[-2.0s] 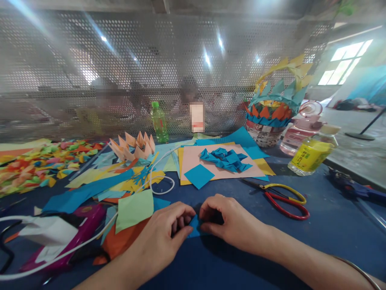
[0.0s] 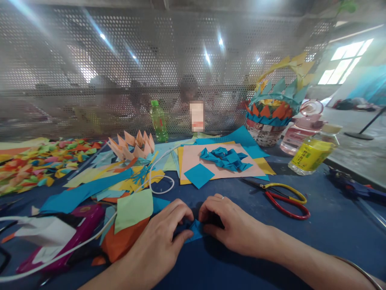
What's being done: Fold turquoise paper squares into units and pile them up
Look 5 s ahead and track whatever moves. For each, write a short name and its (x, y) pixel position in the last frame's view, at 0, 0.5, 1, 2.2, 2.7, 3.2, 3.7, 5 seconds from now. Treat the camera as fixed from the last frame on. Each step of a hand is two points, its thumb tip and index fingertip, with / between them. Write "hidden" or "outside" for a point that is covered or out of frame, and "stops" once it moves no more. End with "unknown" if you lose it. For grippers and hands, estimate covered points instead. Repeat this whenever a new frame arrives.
folded turquoise paper unit: (195, 230) (196, 231) (195, 229) (197, 222) (197, 221) (198, 227) (199, 221) (189, 236)
left hand: (186, 228)/(190, 227) (187, 226)/(191, 234) (189, 224)/(194, 228) (185, 230)/(191, 242) (174, 241)/(196, 243) (174, 240)/(189, 240) (177, 243)/(197, 233) (171, 215)/(193, 221)
right hand: (209, 228)/(204, 224) (210, 229)/(201, 222) (205, 226)/(203, 227) (209, 224)/(202, 235) (216, 232)/(202, 239) (213, 233)/(214, 241) (212, 230)/(214, 240) (201, 233)/(198, 224)

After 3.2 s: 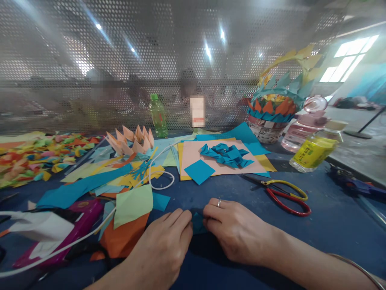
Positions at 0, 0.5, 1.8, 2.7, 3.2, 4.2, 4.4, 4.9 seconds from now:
folded turquoise paper unit: (198, 222) (199, 217) (189, 232) (215, 167) hidden hidden hidden hidden
turquoise paper square: (200, 172) (200, 172) (200, 172) (200, 172) (196, 172) (184, 197) (179, 191) (182, 193)
left hand: (174, 235)/(189, 235) (177, 239)/(197, 228) (172, 211)/(194, 217) (173, 210)/(190, 215) (174, 214)/(189, 220) (186, 198)/(180, 207) (180, 194)/(176, 203) (176, 186)/(188, 191)
right hand: (214, 228)/(214, 236) (212, 226)/(215, 236) (201, 228)/(198, 219) (220, 178)/(213, 180) (206, 184)/(204, 168) (201, 181)/(193, 174) (201, 198)/(189, 178) (194, 193)/(202, 197)

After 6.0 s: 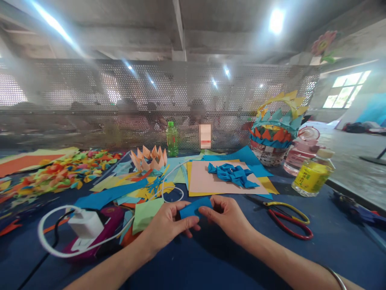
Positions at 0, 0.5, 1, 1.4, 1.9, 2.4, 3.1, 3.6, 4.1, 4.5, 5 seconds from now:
turquoise paper square: (195, 209) (192, 205) (192, 205) (193, 207) (192, 204) (192, 207) (192, 210) (192, 211) (195, 206) (199, 201) (194, 206)
left hand: (201, 219)/(200, 216) (198, 212)/(196, 215) (199, 213)/(197, 214) (198, 213)/(197, 212) (199, 211)/(198, 214) (202, 214)/(201, 219) (202, 220)/(196, 227) (200, 223)/(195, 229) (200, 216)/(190, 225) (197, 209)/(186, 220) (197, 218)/(191, 226)
right hand: (199, 208)/(212, 215) (199, 211)/(200, 212) (199, 207)/(203, 214) (200, 204)/(206, 214) (199, 210)/(196, 209) (200, 206)/(205, 213) (199, 210)/(211, 219) (194, 219)/(197, 225) (199, 212)/(204, 220) (203, 205)/(209, 214) (198, 214)/(201, 219)

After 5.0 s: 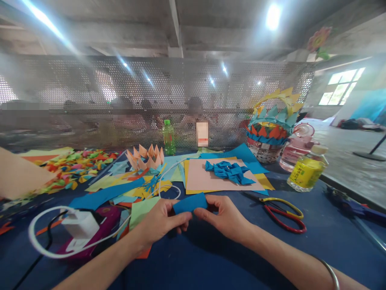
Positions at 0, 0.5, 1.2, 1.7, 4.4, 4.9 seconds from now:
left hand: (194, 216)/(187, 224) (193, 220)/(187, 226) (189, 211)/(182, 217) (191, 217)/(183, 225) unknown
right hand: (194, 212)/(198, 217) (196, 222)/(194, 223) (205, 211)/(207, 212) (194, 219)/(198, 222) unknown

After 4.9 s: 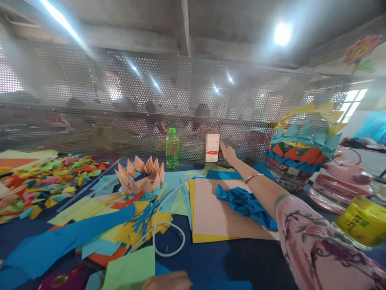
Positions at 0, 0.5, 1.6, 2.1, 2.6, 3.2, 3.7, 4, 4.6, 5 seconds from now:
turquoise paper square: hidden outside outside outside outside (203, 276) (213, 287) (221, 267) outside outside
right hand: (218, 148)/(219, 146) (226, 152)/(227, 151) outside outside outside (230, 287)/outside outside (233, 274)/(242, 283) (229, 286)/(225, 284) (229, 289)/(227, 289)

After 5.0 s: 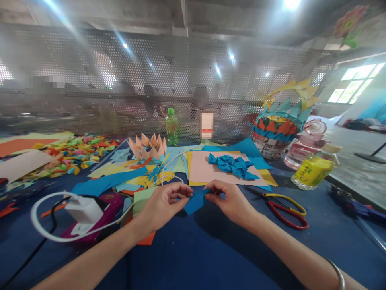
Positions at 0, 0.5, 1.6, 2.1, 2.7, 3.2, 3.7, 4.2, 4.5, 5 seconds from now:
turquoise paper square: (195, 201) (193, 208) (196, 206) (196, 205) (194, 205) (194, 204) (195, 203) stops
left hand: (191, 200)/(192, 196) (192, 208)/(193, 194) (184, 219)/(196, 232) (181, 223)/(192, 236) (180, 224)/(194, 235) (181, 220)/(198, 226) (182, 222)/(198, 228) (184, 223)/(197, 229) (185, 223)/(196, 231) (183, 222)/(194, 234)
right hand: (206, 196)/(205, 197) (202, 215)/(186, 204) (209, 228)/(207, 220) (202, 216)/(209, 215) (199, 210)/(205, 211) (199, 208)/(205, 211) (199, 210)/(205, 209) (205, 211)/(208, 202) (201, 215)/(207, 201) (210, 206)/(209, 195)

